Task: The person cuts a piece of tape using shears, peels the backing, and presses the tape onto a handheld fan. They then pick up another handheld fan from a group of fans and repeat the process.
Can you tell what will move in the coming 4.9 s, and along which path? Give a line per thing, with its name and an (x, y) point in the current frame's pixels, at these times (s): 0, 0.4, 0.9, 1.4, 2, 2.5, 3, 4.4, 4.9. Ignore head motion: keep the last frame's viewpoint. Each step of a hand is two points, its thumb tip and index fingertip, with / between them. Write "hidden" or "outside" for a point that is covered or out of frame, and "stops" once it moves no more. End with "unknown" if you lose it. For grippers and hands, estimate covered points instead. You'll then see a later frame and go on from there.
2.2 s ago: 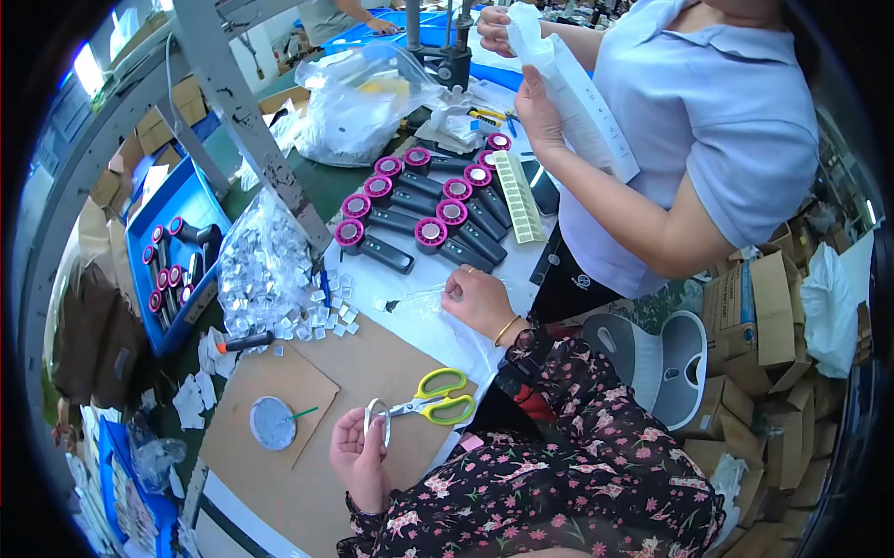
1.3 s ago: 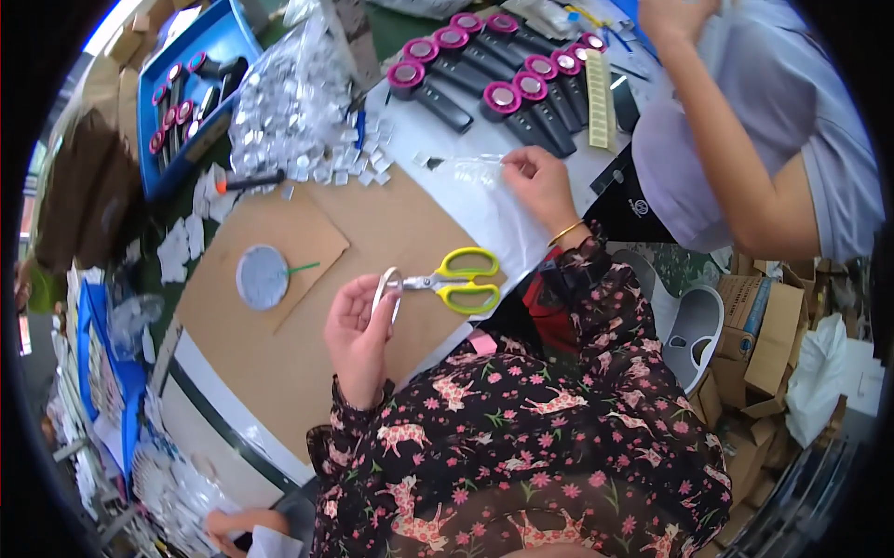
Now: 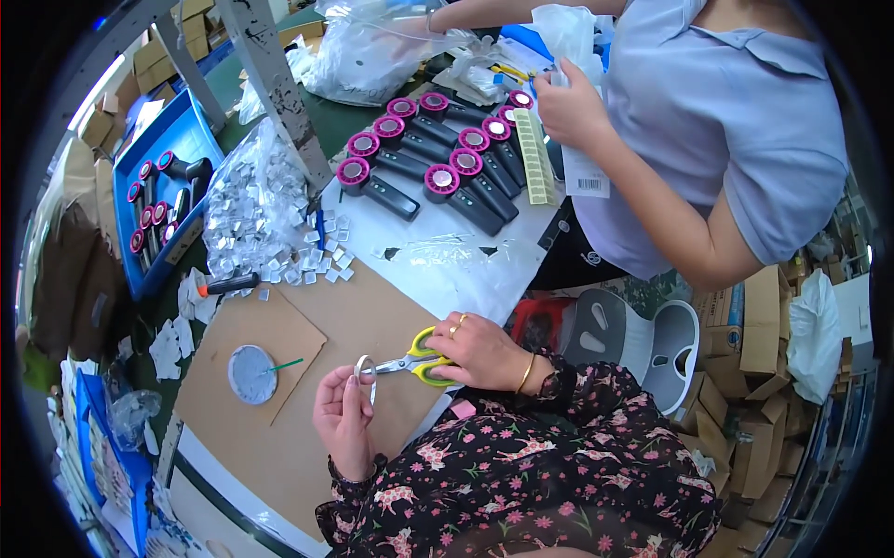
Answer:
yellow-handled shears: (415, 361) (414, 362) (426, 351) (420, 357) (423, 355) (423, 355) (424, 353) (423, 345) (424, 343)
right hand: (438, 371)/(435, 348) (436, 374)/(429, 350) (443, 367)/(436, 347) (435, 370)/(433, 345) (437, 369)/(435, 341) (438, 367)/(434, 340) (439, 363)/(436, 338) (439, 355)/(438, 332) (440, 353)/(440, 330)

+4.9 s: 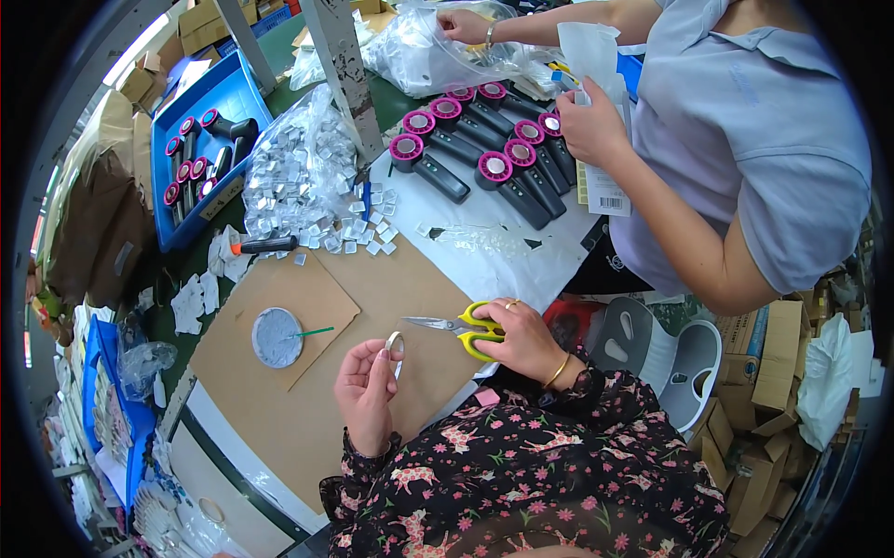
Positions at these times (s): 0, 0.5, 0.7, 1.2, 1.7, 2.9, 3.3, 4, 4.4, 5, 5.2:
yellow-handled shears: (464, 328) (463, 328) (461, 329) (458, 328) (461, 329) hidden (461, 330) (477, 305) stops
thin white tape roll: (395, 355) (395, 355) (395, 355) (395, 354) (397, 355) (403, 354) (370, 379) (320, 418) (300, 444) (300, 452) (300, 452)

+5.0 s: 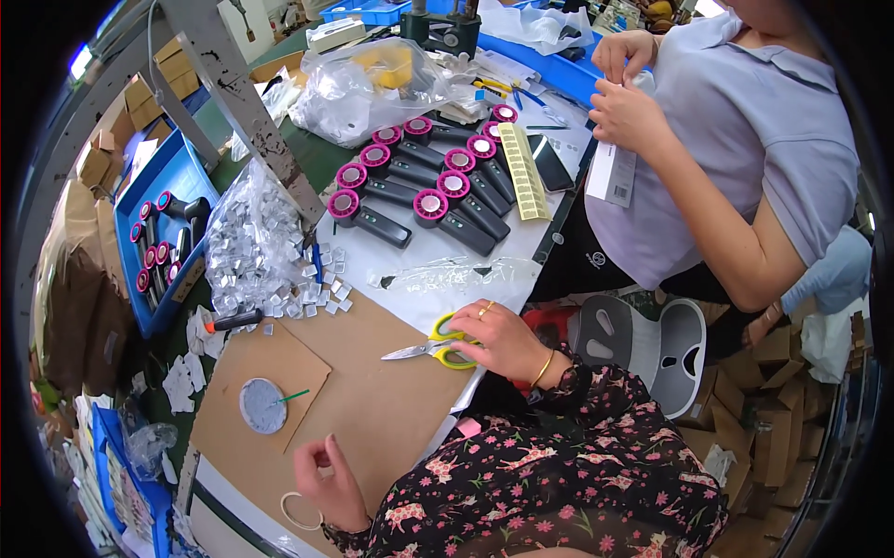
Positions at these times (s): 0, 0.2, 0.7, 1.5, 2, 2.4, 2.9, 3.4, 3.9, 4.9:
yellow-handled shears: (434, 347) (434, 347) (434, 347) (434, 347) (434, 347) (434, 347) (434, 347) (434, 347) (434, 347) (426, 369)
thin white tape roll: (302, 511) (302, 511) (302, 511) (302, 511) (302, 511) (302, 511) (302, 511) (295, 499) (312, 504) (347, 439)
left hand: (328, 442)/(327, 452) (346, 429)/(343, 439) (367, 419)/(361, 429) unknown
right hand: (457, 348)/(455, 330) (464, 337)/(464, 322) (456, 345)/(457, 332) (450, 353)/(455, 343) (451, 352)/(454, 341) (455, 354)/(457, 341) (462, 347)/(456, 334) (459, 346)/(450, 328) (458, 354)/(448, 330) (438, 383)/(435, 356)

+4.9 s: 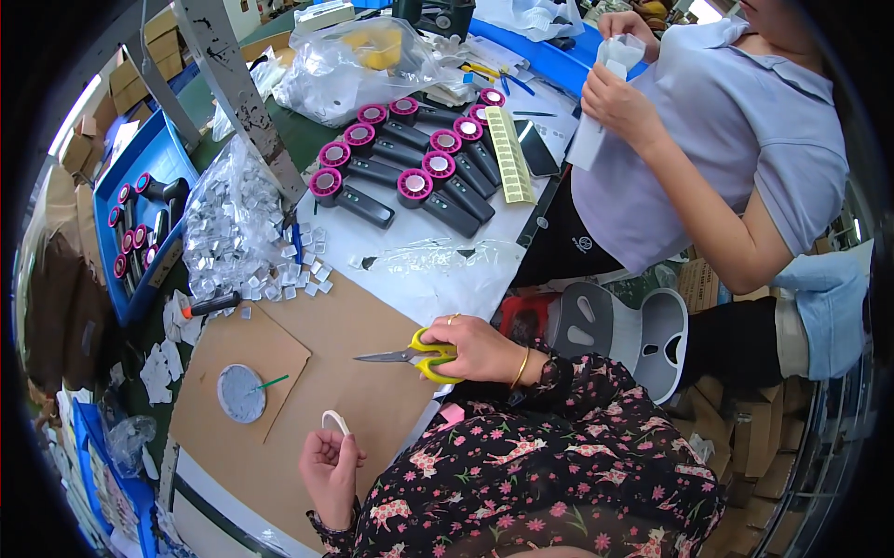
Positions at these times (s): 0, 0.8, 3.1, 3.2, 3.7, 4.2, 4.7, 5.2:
yellow-handled shears: (416, 354) (413, 365) (411, 369) (411, 369) (413, 365) (424, 335) stops
thin white tape roll: (337, 430) (348, 425) hidden (355, 422) (355, 423) (318, 448) (304, 479) (303, 477)
right hand: (430, 368)/(426, 342) (424, 379)/(422, 355) (428, 379)/(423, 355) (428, 379)/(423, 355) (431, 373)/(426, 350) (443, 345)/(441, 322) stops

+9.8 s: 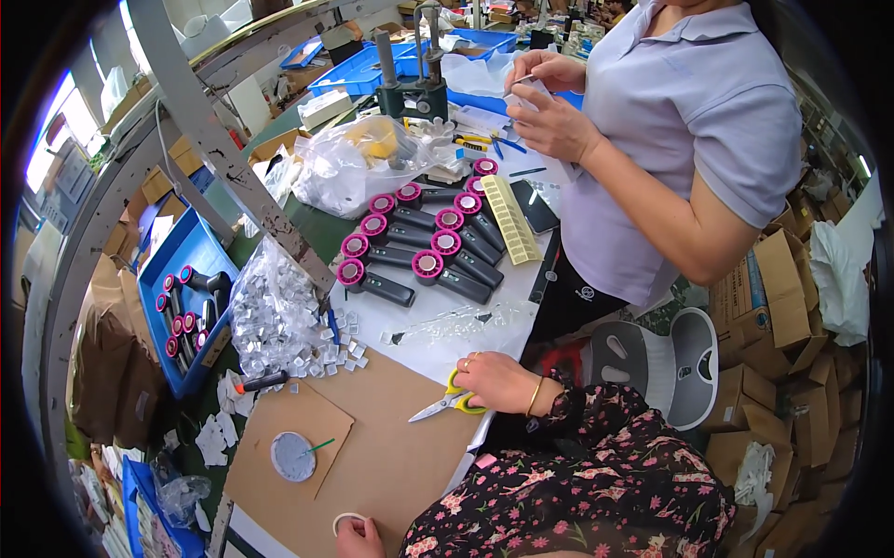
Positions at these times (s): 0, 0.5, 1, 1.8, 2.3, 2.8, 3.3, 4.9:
yellow-handled shears: (450, 400) (453, 403) (457, 392) (433, 419) (441, 424) (445, 427) (438, 421) (471, 439)
thin white tape roll: (352, 526) (347, 525) (373, 454) (404, 449) (412, 451) (417, 444) (422, 446) (394, 459)
left hand: (368, 518)/(365, 525) (366, 525)/(363, 531) (388, 468)/(383, 471) (421, 460)/(413, 462) (430, 460)/(420, 462) (431, 453)/(424, 445) (423, 452)/(423, 448) (393, 448)/(396, 447)
right hand: (471, 404)/(466, 386) (474, 403)/(470, 388) (469, 408)/(458, 390) (431, 440)/(423, 416) (438, 441)/(429, 421) (441, 445)/(434, 426) (435, 440)/(430, 419) (476, 450)/(473, 433)

